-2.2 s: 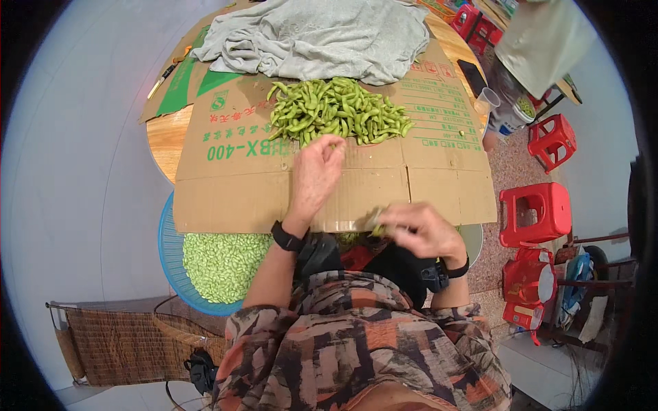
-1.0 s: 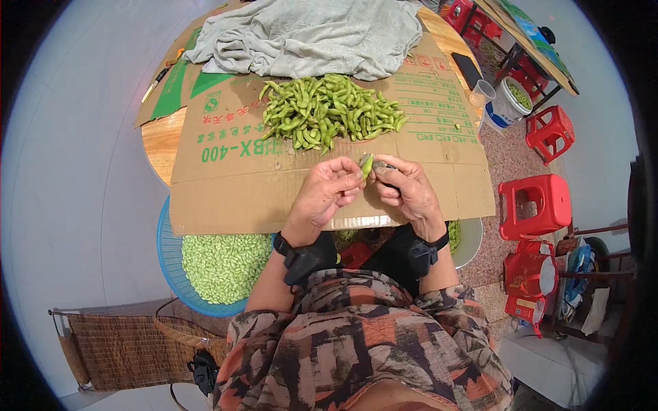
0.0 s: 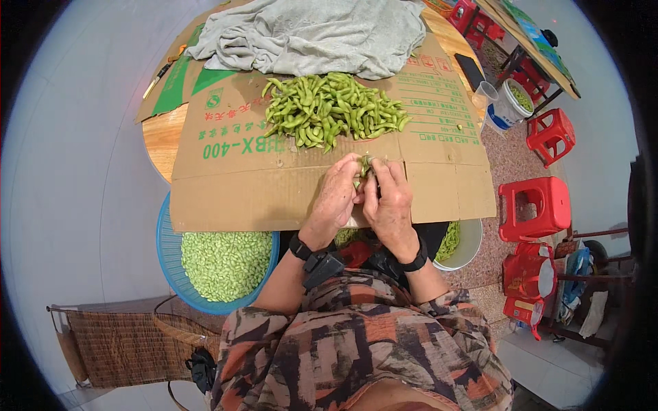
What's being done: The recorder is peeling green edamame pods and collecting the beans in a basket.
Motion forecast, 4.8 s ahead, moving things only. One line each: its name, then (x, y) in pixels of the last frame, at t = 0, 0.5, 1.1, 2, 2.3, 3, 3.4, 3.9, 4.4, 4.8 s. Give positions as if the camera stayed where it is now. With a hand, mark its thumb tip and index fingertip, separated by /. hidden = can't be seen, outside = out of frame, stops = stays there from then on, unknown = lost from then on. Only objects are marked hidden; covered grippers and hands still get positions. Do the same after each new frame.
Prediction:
small black-handled blade: (375, 183) (397, 178) (392, 176) (391, 175) (387, 173) (390, 185) (389, 183) (369, 186) (387, 228) (392, 204)
green edamame pod: (364, 167) (369, 174) (342, 263) hidden hidden hidden hidden hidden hidden hidden
green edamame pod: hidden hidden hidden (366, 162) (366, 161) (367, 173) (362, 177) (358, 166) (354, 246) hidden
left hand: (360, 164)/(366, 166) (342, 185)/(352, 180) (314, 159)/(314, 155) (358, 171)/(356, 167) (362, 172)/(359, 169) (370, 176)/(367, 170) (359, 175)/(364, 178) (358, 170)/(369, 163) (253, 237)/(261, 238) (333, 197)/(338, 180)
right hand: (373, 178)/(372, 161) (385, 182)/(380, 168) (381, 183)/(366, 165) (376, 175)/(368, 158) (378, 175)/(366, 169) (377, 188)/(366, 176) (375, 190)/(365, 181) (367, 179)/(363, 158) (380, 228)/(362, 214) (385, 213)/(364, 182)

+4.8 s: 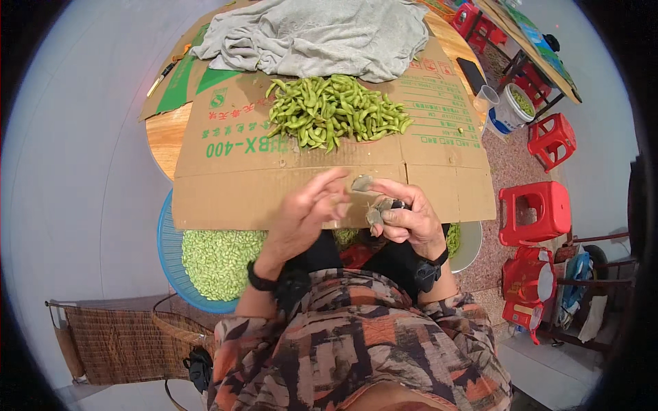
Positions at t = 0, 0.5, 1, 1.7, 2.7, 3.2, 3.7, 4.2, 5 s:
small black-handled blade: (394, 204) (392, 208) (383, 213) (386, 211) (367, 230) (380, 220) hidden hidden (392, 209)
left hand: (336, 197)/(341, 180) (361, 185)/(365, 170) (354, 180)/(353, 168) (355, 189)/(354, 178) (350, 185)/(352, 179) (356, 193)/(358, 186) (351, 181)/(352, 176) (345, 182)/(341, 180) (355, 175)/(353, 169)
right hand: (387, 213)/(366, 182) (376, 218)/(364, 172) (370, 221)/(363, 168) (373, 221)/(360, 174) (360, 234)/(364, 175) (365, 229)/(361, 175) (376, 219)/(355, 182) (383, 207)/(353, 182) (376, 219)/(370, 167)

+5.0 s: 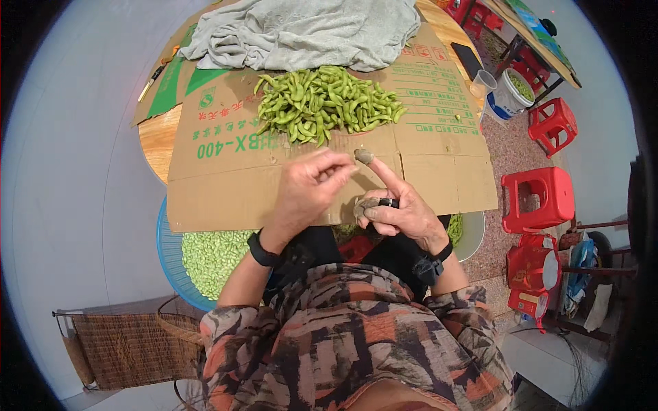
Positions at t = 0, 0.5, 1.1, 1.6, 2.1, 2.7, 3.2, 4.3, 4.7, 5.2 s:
small black-handled blade: (387, 202) (381, 211) (383, 212) (385, 212) (391, 174) (392, 173) (393, 175) (397, 177) (399, 179) (393, 181)
green edamame pod: hidden hidden hidden hidden hidden (360, 155) (367, 166) (373, 188) (372, 162) (370, 170)
left hand: (347, 168)/(345, 163) (362, 175)/(362, 165) (358, 188)/(362, 173) (361, 187)/(365, 166) (321, 126)/(315, 123) (355, 168)/(355, 166) (362, 179)/(359, 177) (362, 190)/(370, 189) (359, 171)/(361, 169) (360, 178)/(355, 176)
right hand: (371, 213)/(362, 160) (370, 219)/(372, 160) (376, 221)/(362, 167) (371, 221)/(362, 174) (382, 173)/(378, 148) (381, 167)/(371, 157) (379, 173)/(368, 172) (389, 179)/(373, 173) (383, 176)/(373, 181) (380, 179)/(369, 183)

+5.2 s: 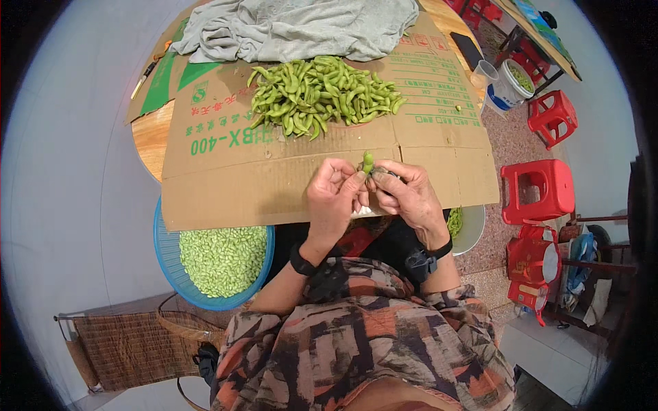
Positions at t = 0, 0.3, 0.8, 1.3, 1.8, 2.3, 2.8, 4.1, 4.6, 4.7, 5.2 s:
small black-handled blade: (393, 175) (395, 171) (393, 165) (393, 161) (392, 163) (391, 155) (390, 149) (394, 138) (401, 192) (401, 180) (390, 166)
green edamame pod: (368, 163) (370, 164) (360, 167) (360, 170) (367, 170) (364, 163) (363, 159) (361, 152) (372, 232) (360, 255) hidden
handful of shelled green beans: hidden hidden hidden hidden hidden hidden hidden (346, 176) (323, 162) (319, 159) (300, 148)
left hand: (358, 172)/(353, 170) (364, 172)/(365, 166) (363, 171)/(362, 168) (359, 172)/(358, 171) (367, 174)/(365, 175) (356, 161)/(364, 156) (360, 165)/(367, 167) (356, 162)/(369, 161) (301, 128)/(302, 133) (302, 122)/(292, 127) (317, 145)/(315, 145)
right hand: (379, 173)/(368, 177) (383, 174)/(372, 180) (379, 170)/(373, 164) (378, 167)/(371, 152) (377, 167)/(368, 150) (377, 153)/(368, 134) (375, 150)/(365, 132) (377, 138)/(371, 122) (388, 193)/(378, 184) (385, 190)/(377, 181) (375, 165)/(363, 160)

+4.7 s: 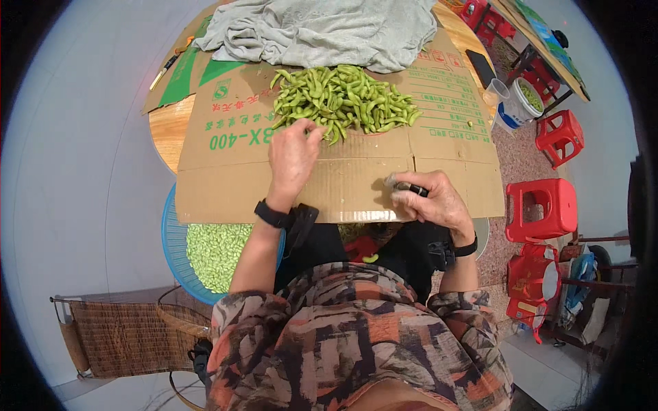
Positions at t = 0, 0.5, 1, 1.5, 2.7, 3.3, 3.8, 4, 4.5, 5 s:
small black-handled blade: (413, 188) (404, 175) (398, 171) (400, 166) (389, 164) (405, 156) (412, 163) (409, 161) (408, 164) (412, 166)
handful of shelled green beans: (337, 164) (318, 152) (342, 173) (351, 201) hidden hidden hidden (359, 183) (352, 180) hidden
left hand: (323, 127)/(312, 130) (335, 150)/(333, 150) (360, 166)/(361, 168) (364, 170)/(372, 171) (364, 150)/(372, 160) (371, 164)/(374, 166) (381, 170)/(377, 177) (375, 166)/(377, 176) (360, 165)/(371, 166) (259, 245)/(261, 239)
right hand: (398, 197)/(391, 188) (390, 172)/(379, 167) (382, 168)/(372, 164) (389, 168)/(376, 163) (381, 159)/(380, 145) (391, 157)/(384, 147) (394, 164)/(390, 151) (390, 168)/(384, 156) (393, 166)/(390, 150) (406, 143)/(395, 122)

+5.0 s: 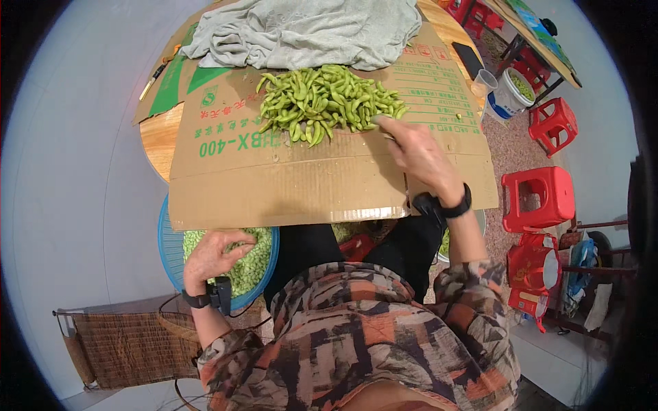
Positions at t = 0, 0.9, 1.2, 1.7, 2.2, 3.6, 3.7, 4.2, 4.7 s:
small black-handled blade: (401, 163) (408, 166) (403, 170) (396, 169) (390, 169) (400, 160) (404, 159) (408, 181) (387, 162)
green edamame pod: hidden (377, 160) (375, 170) (375, 176) (365, 161) (373, 157) (376, 156) hidden hidden
left hand: (253, 248)/(255, 242) (369, 173)/(373, 176) (368, 181)/(367, 181) (367, 184)/(373, 189) (361, 169)/(361, 185) (366, 160)/(375, 165) (363, 163)/(374, 165) (320, 138)/(313, 136) (358, 165)/(352, 164)
right hand: (395, 140)/(383, 118) (396, 161)/(385, 153) (390, 168)/(380, 166) (389, 172)/(375, 173) (376, 167)/(364, 163) (385, 156)/(379, 152) (390, 157)/(382, 153) (399, 186)/(388, 177) (372, 164)/(360, 157)

